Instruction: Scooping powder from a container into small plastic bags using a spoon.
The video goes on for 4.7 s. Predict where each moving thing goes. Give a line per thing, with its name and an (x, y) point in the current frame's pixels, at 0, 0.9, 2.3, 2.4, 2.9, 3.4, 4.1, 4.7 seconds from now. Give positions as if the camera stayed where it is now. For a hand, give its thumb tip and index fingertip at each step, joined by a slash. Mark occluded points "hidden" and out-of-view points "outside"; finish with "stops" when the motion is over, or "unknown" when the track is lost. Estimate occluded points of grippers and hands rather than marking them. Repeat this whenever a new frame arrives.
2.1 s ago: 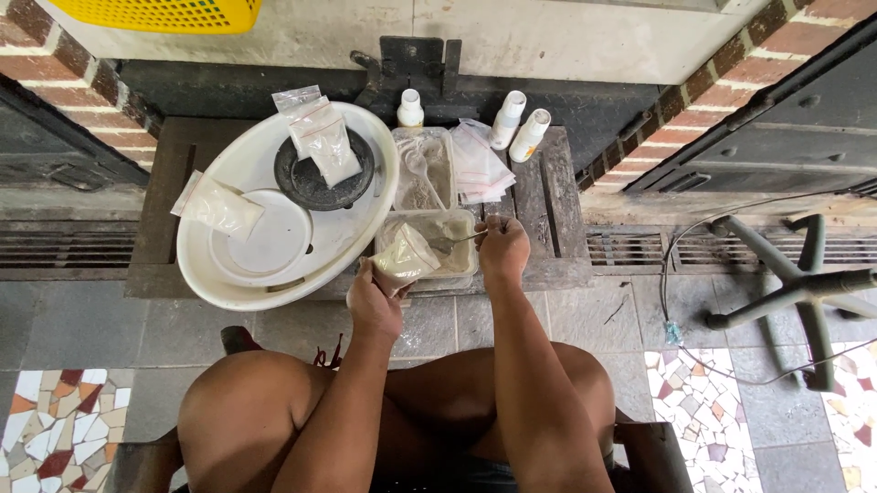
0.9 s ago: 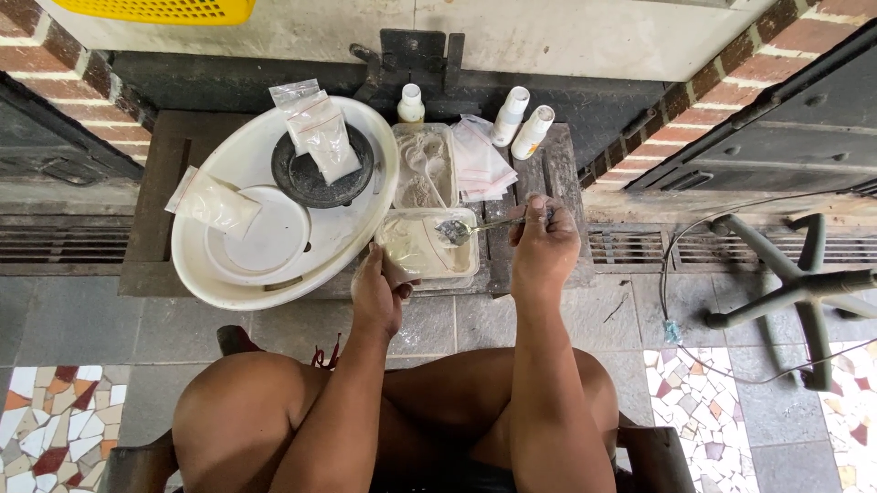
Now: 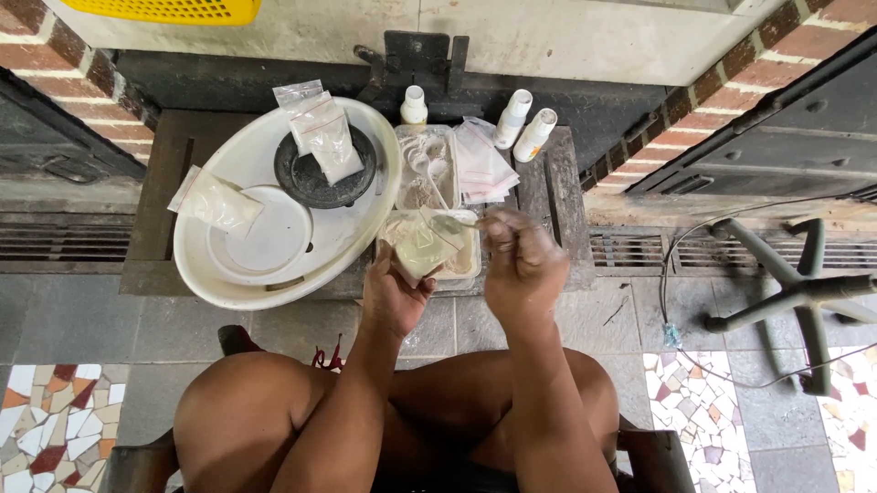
metal spoon: (474, 225) (478, 242) (500, 227) (499, 228) (494, 231) (491, 231) (490, 229) (483, 224)
left hand: (380, 239)/(411, 241) (388, 254)/(409, 251) (376, 246)/(388, 254) (377, 244)/(390, 251) (383, 244)/(399, 252) (384, 244)/(399, 254) (387, 247)/(409, 245) (381, 247)/(407, 241)
right hand: (497, 220)/(488, 219) (508, 221)/(494, 226) (556, 196)/(537, 206) (555, 196)/(539, 206) (548, 198)/(536, 200) (544, 198)/(528, 203) (531, 203)/(516, 207) (508, 210)/(504, 206)

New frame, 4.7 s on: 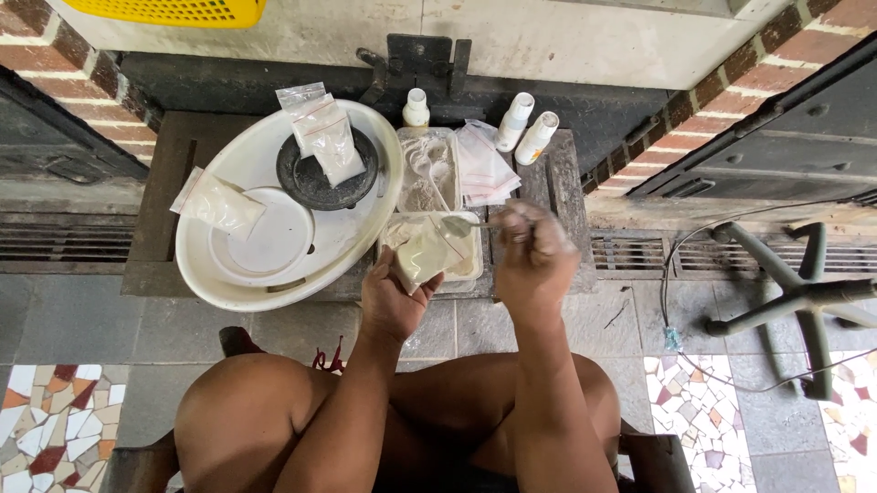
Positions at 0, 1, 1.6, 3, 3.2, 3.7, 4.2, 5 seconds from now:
metal spoon: (484, 225) (470, 242) (500, 224) (476, 233) (495, 229) (492, 231) (489, 232) (488, 221)
left hand: (382, 247)/(407, 242) (373, 257)/(385, 260) (373, 250)/(387, 255) (390, 243)/(409, 251) (385, 242)/(404, 251) (386, 241)/(411, 247) (384, 243)/(408, 250) (376, 244)/(399, 242)
right hand: (509, 211)/(504, 207) (496, 223)/(486, 225) (552, 197)/(539, 201) (520, 203)/(513, 203) (555, 201)/(541, 198) (544, 202)/(534, 203) (533, 205)/(523, 202) (531, 205)/(521, 202)

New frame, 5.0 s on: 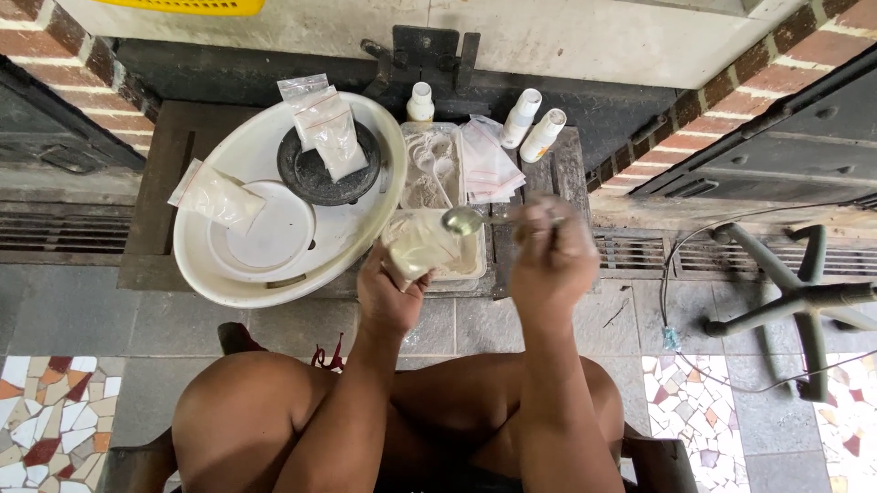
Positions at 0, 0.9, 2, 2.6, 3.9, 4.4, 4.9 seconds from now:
small clear zip bag of powder: (418, 246) (395, 235) (415, 243) (401, 235) (382, 235) (406, 241) (411, 242)
metal spoon: (495, 219) (481, 229) (496, 222) (494, 217) (471, 226) (501, 218) (492, 222)
left hand: (378, 240)/(401, 238) (351, 234)/(375, 229) (373, 233)/(393, 239) (359, 232)/(379, 235) (338, 225)/(361, 225) (358, 224)/(376, 231) (362, 227)/(381, 236)
right hand: (539, 204)/(528, 200) (514, 216)/(500, 218) (554, 203)/(540, 207) (547, 203)/(529, 204) (512, 213)/(502, 215) (555, 202)/(545, 200) (543, 207)/(531, 202)

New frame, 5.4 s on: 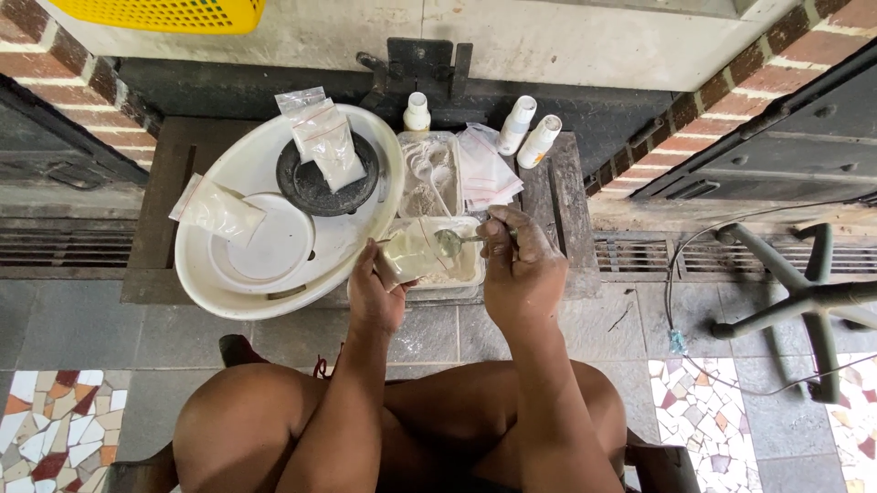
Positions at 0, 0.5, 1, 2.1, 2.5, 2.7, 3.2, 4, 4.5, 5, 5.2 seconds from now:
small clear zip bag of powder: (412, 252) (413, 252) (410, 252) (395, 248) (395, 247) (397, 247) (415, 252) stops
metal spoon: (473, 238) (469, 238) (481, 233) (476, 241) (475, 241) (484, 240) (500, 232) (467, 238) (474, 236) hidden hidden
right hand: (496, 224)/(495, 215) (493, 228)/(490, 216) (517, 221)/(506, 213) (509, 227)/(499, 230) (509, 230)/(498, 231) (521, 224)/(506, 228) (557, 216)/(550, 210) (483, 230)/(481, 220) (506, 226)/(492, 227) (475, 215)/(480, 196) (429, 249)/(438, 240)

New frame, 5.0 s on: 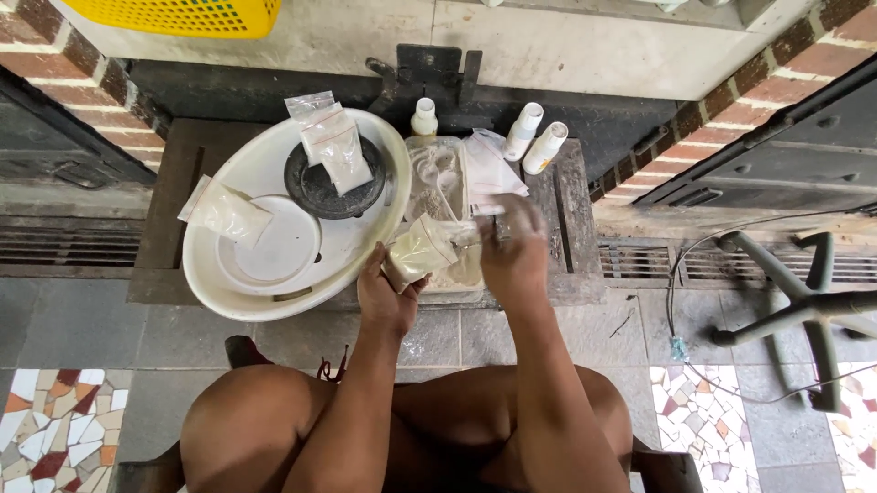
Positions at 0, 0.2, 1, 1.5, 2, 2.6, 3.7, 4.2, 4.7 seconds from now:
small clear zip bag of powder: (419, 252) (420, 251) (435, 240) (433, 260) (428, 271) (427, 264) (430, 256) (429, 249) (421, 245)
left hand: (376, 240)/(395, 245) (377, 241)/(393, 247) (383, 242)/(409, 244) (384, 244)/(415, 243) (405, 245)/(436, 243) (392, 239)/(416, 241) (398, 243)/(425, 242) (385, 245)/(407, 244) (376, 244)/(401, 243)
right hand: (483, 219)/(488, 199) (436, 252)/(445, 243) (448, 237)/(456, 238) (438, 252)/(442, 254) (426, 257)/(430, 260) (437, 256)/(444, 257) (446, 246)/(452, 248) (495, 236)/(519, 228) (501, 231)/(496, 233)

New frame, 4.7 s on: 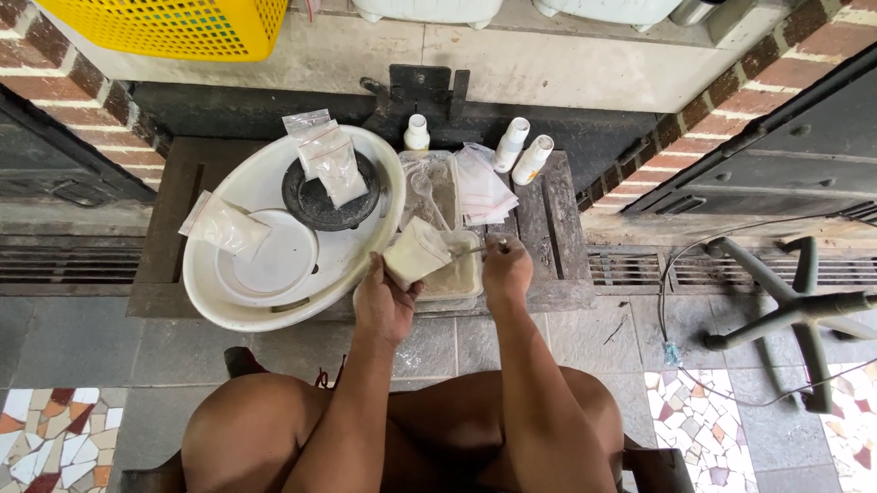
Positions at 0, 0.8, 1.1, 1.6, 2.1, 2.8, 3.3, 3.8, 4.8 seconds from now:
small clear zip bag of powder: (415, 253) (379, 237) (382, 245) (404, 255) (411, 255) (396, 254) (396, 255) (397, 255) (414, 261)
metal spoon: (473, 249) (441, 250) (459, 249) (492, 234) (474, 236) (452, 263) (453, 261) (470, 256) (472, 240)
left hand: (371, 253)/(395, 252) (329, 244)/(358, 238) (335, 246)/(358, 241) (361, 253)/(361, 247) (371, 252)/(381, 252) (357, 253)/(358, 250) (356, 254)/(355, 249) (358, 253)/(356, 250) (374, 254)/(389, 260)
right hand: (492, 239)/(487, 241) (469, 236)/(459, 238) (499, 231)/(488, 233) (548, 222)/(533, 221) (505, 226)/(489, 234) (485, 245)/(474, 244) (486, 244)/(471, 244) (516, 232)/(502, 233) (507, 230)/(495, 228)

